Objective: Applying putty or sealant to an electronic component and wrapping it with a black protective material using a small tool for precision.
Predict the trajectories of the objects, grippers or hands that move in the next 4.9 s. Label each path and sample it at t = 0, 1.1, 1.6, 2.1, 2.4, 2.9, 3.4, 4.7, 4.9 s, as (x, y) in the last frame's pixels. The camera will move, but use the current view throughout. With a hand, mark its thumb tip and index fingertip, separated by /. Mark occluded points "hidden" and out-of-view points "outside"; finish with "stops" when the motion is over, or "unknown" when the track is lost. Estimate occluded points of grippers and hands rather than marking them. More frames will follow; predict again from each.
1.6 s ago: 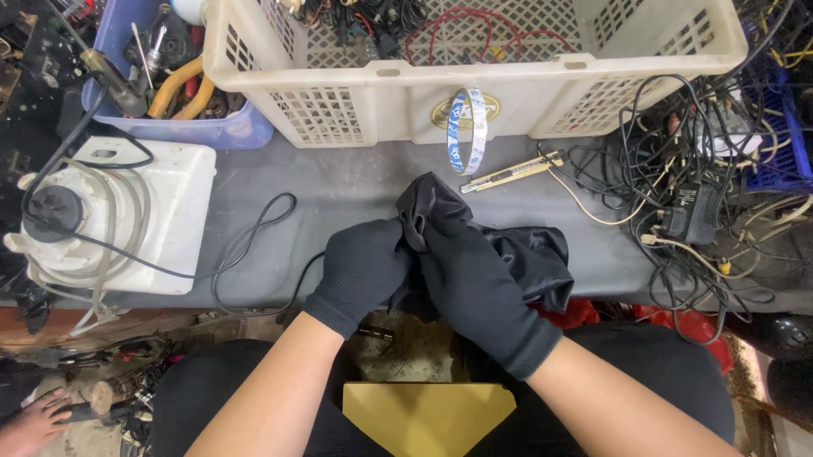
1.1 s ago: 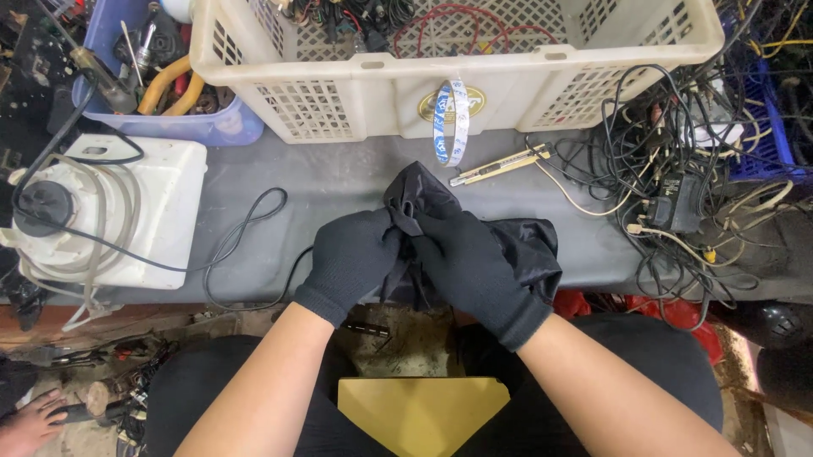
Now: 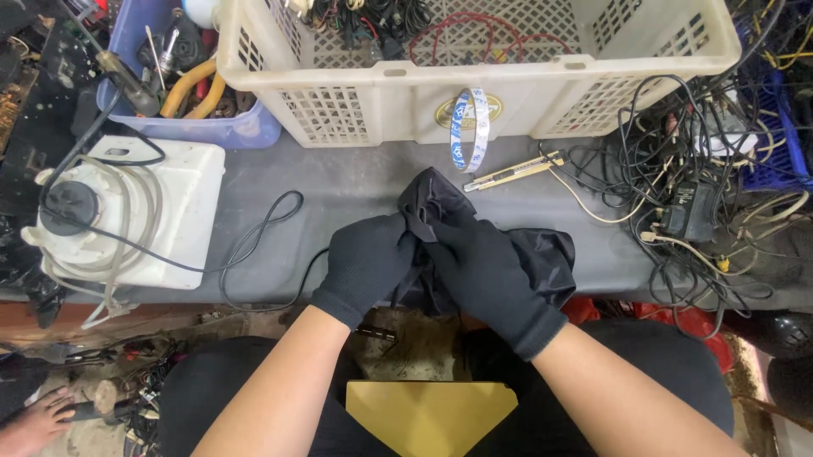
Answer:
black cloth: (447, 211) (467, 238) (446, 218) (490, 235) (491, 234) (497, 230) (502, 228) (469, 241) (490, 239)
left hand: (411, 229)/(402, 248) (423, 229)/(419, 226) (421, 224)/(406, 235) (422, 236)/(406, 245) (418, 232)/(403, 239) (419, 233)/(405, 238) (424, 235)/(407, 248) (427, 229)/(424, 219) (431, 231)/(429, 213)
right hand: (427, 236)/(407, 226) (489, 185)/(496, 184) (430, 250)/(449, 238) (424, 281)/(428, 228) (422, 278)/(426, 224) (430, 272)/(427, 220) (431, 247)/(426, 207) (488, 199)/(496, 203) (503, 186)/(504, 190)

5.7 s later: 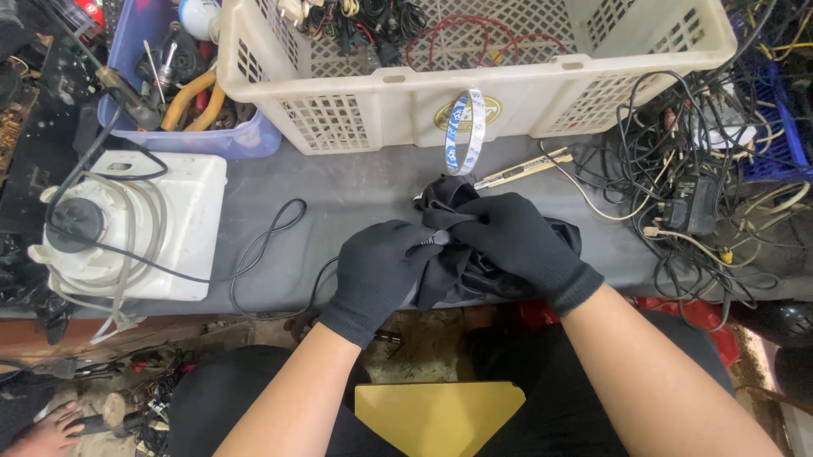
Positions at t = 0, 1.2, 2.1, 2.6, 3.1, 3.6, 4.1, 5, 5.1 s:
left hand: (439, 234)/(435, 218) (436, 255)/(431, 238) (433, 243)/(426, 235) (427, 244)/(427, 251) (430, 243)/(427, 250) (432, 242)/(428, 248) (433, 241)/(427, 246) stops
right hand: (448, 223)/(446, 214) (441, 222)/(445, 219) (446, 241)/(451, 215) (444, 222)/(451, 213) (445, 235)/(449, 217) (446, 218)/(458, 215) (452, 207)/(456, 202) (445, 230)/(459, 225) (446, 228)/(461, 224)

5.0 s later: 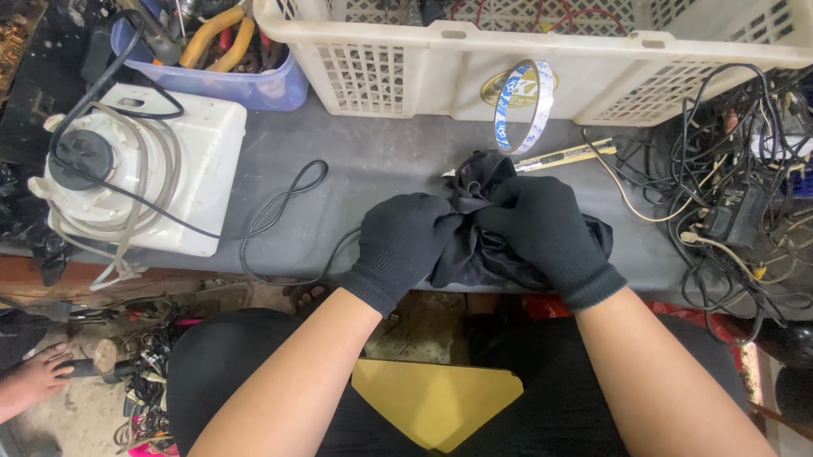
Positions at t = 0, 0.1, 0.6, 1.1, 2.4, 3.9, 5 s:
left hand: (466, 222)/(454, 226) (467, 223)/(455, 225) (468, 220)/(454, 223) (468, 223)/(454, 223) (468, 234)/(448, 232) (454, 213)/(437, 229) (454, 217)/(438, 231)
right hand: (475, 211)/(489, 207) (475, 209)/(491, 206) (473, 209)/(482, 203) (473, 203)/(482, 205) (471, 192)/(482, 196) (471, 182)/(470, 195) (454, 207)/(473, 206)

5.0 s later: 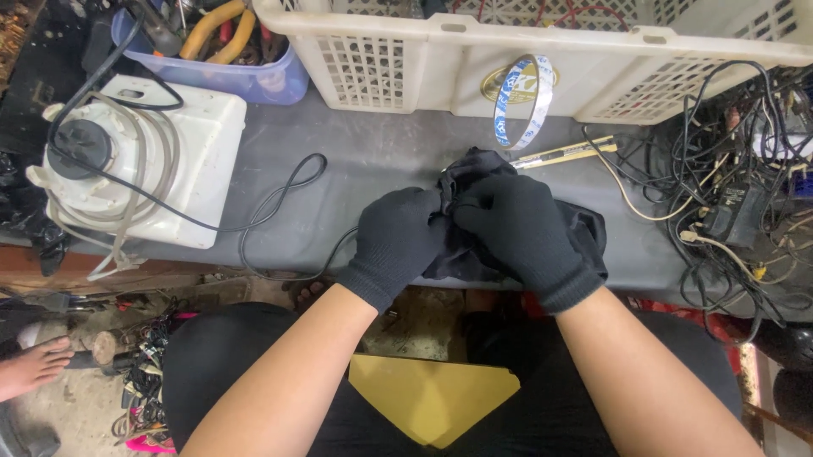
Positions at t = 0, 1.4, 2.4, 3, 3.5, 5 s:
black cloth: (473, 251) (494, 233) (466, 250) (461, 245) (459, 244) (473, 245)
left hand: (453, 213)/(436, 227) (447, 211)/(433, 225) (438, 215)/(428, 228) (435, 214)/(425, 228) (442, 210)/(432, 218) (455, 224)/(453, 211)
right hand: (453, 203)/(472, 202) (482, 179)/(478, 174) (466, 216)/(449, 201) (469, 211)/(456, 205) (447, 201)/(451, 196) (460, 196)/(468, 196)

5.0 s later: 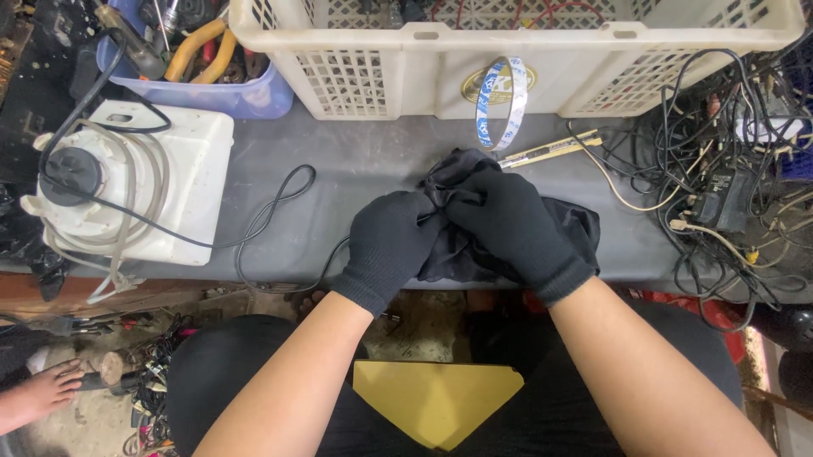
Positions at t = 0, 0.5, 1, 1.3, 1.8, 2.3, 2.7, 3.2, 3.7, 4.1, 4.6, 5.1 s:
black cloth: (465, 246) (458, 245) (463, 243) (486, 235) (478, 241) (503, 217) (519, 208) (511, 207) (502, 216) (505, 227) (504, 230) (484, 241)
two-pin plug on black power cord: (434, 211) (432, 210) (436, 211) (450, 207) (445, 209) (455, 202) (457, 197) (461, 186) (473, 195) (476, 204) (467, 209) (461, 213)
left hand: (446, 227)/(444, 214) (447, 224)/(445, 216) (445, 224)/(443, 223) (444, 221)/(443, 224) (445, 221)/(443, 230) (454, 223)/(439, 223) (440, 210)/(427, 200) (446, 198)/(439, 188) (463, 209)/(451, 202) (469, 221)/(452, 217) (449, 219)/(451, 231) (445, 214)/(447, 221)
right hand: (449, 199)/(457, 198) (448, 198)/(457, 200) (438, 172)/(445, 181) (479, 186)/(484, 182) (465, 189)/(474, 188) (537, 150)/(538, 151) (558, 157)/(567, 141) (539, 123)/(517, 123) (552, 138)/(509, 141) (531, 168)/(536, 181) (534, 218)/(517, 194) (478, 214)/(475, 193)

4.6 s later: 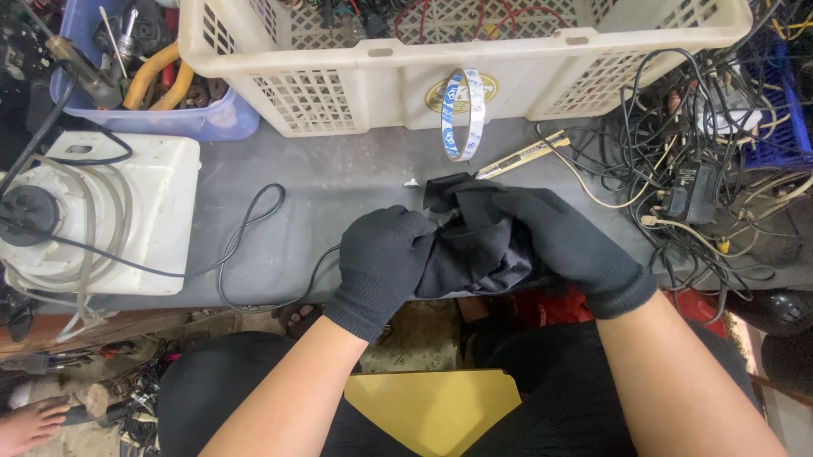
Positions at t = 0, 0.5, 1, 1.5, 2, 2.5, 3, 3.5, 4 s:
black cloth: (480, 239) (462, 249) (463, 247) (458, 253) (458, 249) (458, 251) (460, 248) (487, 239) (463, 247)
left hand: (426, 229)/(429, 241) (422, 225)/(424, 232) (422, 223)/(424, 224) (428, 220)/(428, 217) (421, 216)/(419, 212) (429, 222)/(424, 215) (438, 229)/(430, 222) (428, 233)/(425, 227) (431, 234)/(429, 229)
right hand: (508, 225)/(491, 201) (454, 223)/(450, 202) (464, 222)/(456, 203) (457, 228)/(438, 211) (460, 213)/(448, 203) (440, 204)/(431, 194) (463, 176)/(465, 173) (501, 181)/(498, 197) (447, 209)/(463, 211)

